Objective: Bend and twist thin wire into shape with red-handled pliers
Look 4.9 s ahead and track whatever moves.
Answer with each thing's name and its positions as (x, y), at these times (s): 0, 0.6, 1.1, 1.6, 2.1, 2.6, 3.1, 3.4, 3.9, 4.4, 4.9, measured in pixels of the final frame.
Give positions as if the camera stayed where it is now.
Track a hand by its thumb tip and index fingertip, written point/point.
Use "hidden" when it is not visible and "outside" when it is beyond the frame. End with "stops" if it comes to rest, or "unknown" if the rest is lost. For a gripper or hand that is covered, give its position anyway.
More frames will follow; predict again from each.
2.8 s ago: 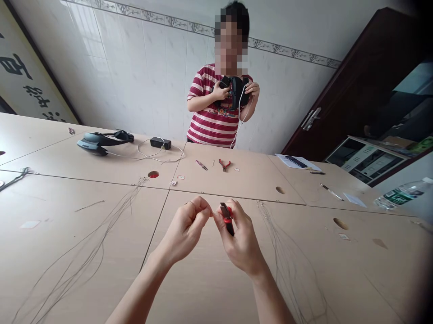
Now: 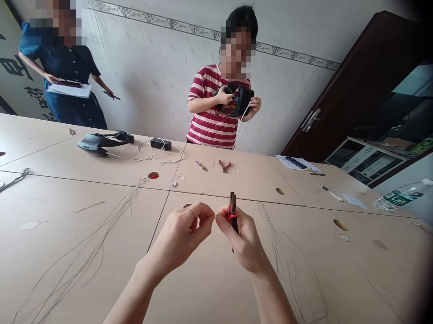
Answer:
red and black pliers: (233, 215) (232, 222) (233, 219) (234, 221) (234, 222) (231, 223) (230, 223) (228, 222) (216, 214) stops
thin wire strand: (215, 215) (214, 216) (215, 217) (215, 215) (216, 219) (214, 220) (214, 219) (212, 219) (199, 204) (202, 205) (206, 209)
left hand: (207, 218)/(207, 226) (210, 217)/(206, 230) (210, 217)/(205, 228) (209, 215)/(213, 219) (205, 219)/(205, 232) (207, 218)/(204, 229) (206, 216)/(203, 229) (204, 217)/(202, 227) (194, 206)/(190, 213) (198, 208)/(196, 216) (201, 209)/(200, 218)
right hand: (217, 214)/(224, 228) (217, 217)/(224, 228) (219, 218)/(225, 228) (220, 217)/(225, 228) (221, 218)/(225, 226) (220, 220)/(224, 227) (219, 220)/(224, 228) (218, 219)/(222, 226) (218, 223)/(214, 218) (216, 223)/(212, 219) (213, 220)/(218, 226)

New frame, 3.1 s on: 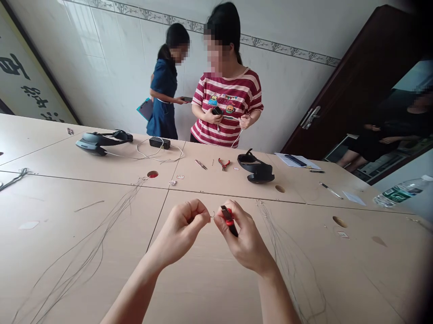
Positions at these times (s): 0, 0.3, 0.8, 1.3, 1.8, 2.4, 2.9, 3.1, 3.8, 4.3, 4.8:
red and black pliers: (229, 221) (226, 219) (215, 212) (213, 214) (213, 215) (218, 212) stops
thin wire strand: (212, 217) (210, 217) (197, 202) (200, 203) (205, 208) (211, 211) (213, 212) (214, 213) (214, 212) (213, 209) (207, 205)
left hand: (205, 214)/(201, 227) (203, 215)/(200, 225) (192, 204)/(189, 211) (196, 206)/(194, 214) (199, 207)/(198, 216) (207, 211)/(204, 221) (209, 212)/(192, 226) (208, 212)/(191, 225) (209, 212)/(191, 225) (208, 209)/(210, 220) (201, 207)/(200, 215)
right hand: (217, 218)/(223, 225) (216, 217)/(220, 224) (217, 220)/(212, 216) (214, 221)/(211, 217) (212, 218)/(217, 224) (216, 215)/(220, 224) stops

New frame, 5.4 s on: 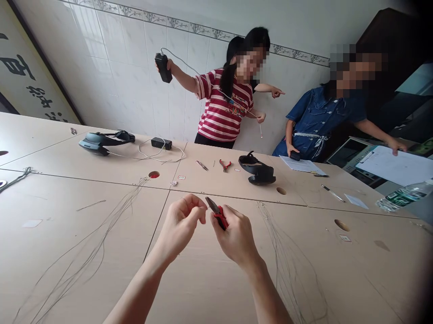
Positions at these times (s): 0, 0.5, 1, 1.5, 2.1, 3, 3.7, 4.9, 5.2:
red and black pliers: (219, 213) (217, 214) (216, 215) (216, 215) (216, 215) (226, 214) (229, 216) (230, 215) (234, 213)
left hand: (201, 211)/(201, 217) (204, 207)/(201, 216) (203, 207)/(201, 215) (203, 207)/(200, 216) (204, 207)/(201, 217) (203, 210)/(199, 220) (205, 212)/(202, 221) (204, 207)/(206, 215) (174, 186)/(182, 188)

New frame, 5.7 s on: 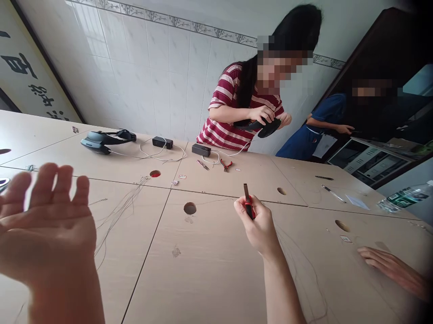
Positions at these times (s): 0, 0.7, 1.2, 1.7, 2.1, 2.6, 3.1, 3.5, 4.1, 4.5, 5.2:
red and black pliers: (248, 202) (231, 219) (241, 213) (231, 220) (232, 221) (242, 216) (238, 214) (234, 216) stops
thin wire strand: (215, 201) (206, 219) (218, 211) (207, 214) (208, 216) (220, 212) (210, 216) (208, 211) (219, 215) stops
right hand: (236, 202)/(240, 211) (220, 217)/(224, 224) (228, 211)/(233, 220) (220, 218)/(226, 227) (222, 219)/(228, 228) (229, 213)/(233, 223) (226, 212)/(230, 222) (222, 214)/(227, 223) stops

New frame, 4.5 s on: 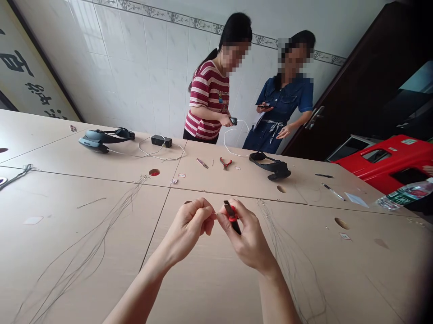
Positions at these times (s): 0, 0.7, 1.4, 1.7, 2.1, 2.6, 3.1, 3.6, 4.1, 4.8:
red and black pliers: (231, 217) (233, 216) (219, 211) (217, 211) (217, 211) (217, 212) (219, 211) (220, 210) stops
thin wire strand: (216, 215) (217, 215) (200, 202) (203, 202) (205, 203) (208, 206) (212, 209) (216, 211) stops
left hand: (211, 207)/(210, 223) (210, 211)/(208, 223) (195, 201)/(192, 207) (199, 201)/(192, 210) (205, 205)/(199, 213) (207, 205)/(200, 213) (206, 209)/(204, 217) (213, 211)/(194, 223) (212, 211)/(194, 225) (212, 213)/(193, 227)
right hand: (220, 214)/(225, 222) (220, 213)/(225, 222) (222, 216)/(216, 212) (220, 217)/(214, 214) (220, 217)/(214, 214) (219, 213)/(219, 220) (219, 212)/(223, 222) (221, 214)/(226, 223) stops

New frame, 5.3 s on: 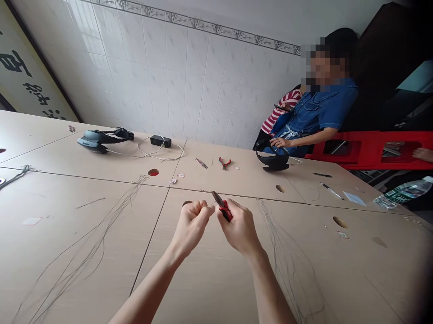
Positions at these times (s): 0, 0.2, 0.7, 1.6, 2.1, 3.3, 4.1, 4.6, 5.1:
red and black pliers: (223, 207) (221, 206) (220, 207) (237, 209) (236, 210) (238, 212) (233, 218) (230, 220) (229, 220)
thin wire strand: (216, 207) (215, 205) (211, 201) (219, 209) (219, 211) (210, 209) (210, 216) stops
left hand: (212, 208)/(196, 221) (211, 203)/(210, 213) (210, 200)/(206, 208) (217, 211)/(217, 205) (217, 212)/(216, 216) (197, 199)/(202, 201) (201, 214)/(208, 212) (209, 216)/(208, 228) (208, 217)/(207, 229)
right hand: (221, 210)/(227, 219) (221, 210)/(224, 218) (216, 210)/(220, 217) (222, 207)/(227, 218) (221, 210)/(222, 221) (225, 208)/(228, 217) (218, 215)/(225, 224) (217, 217)/(224, 227) (216, 217)/(225, 227)

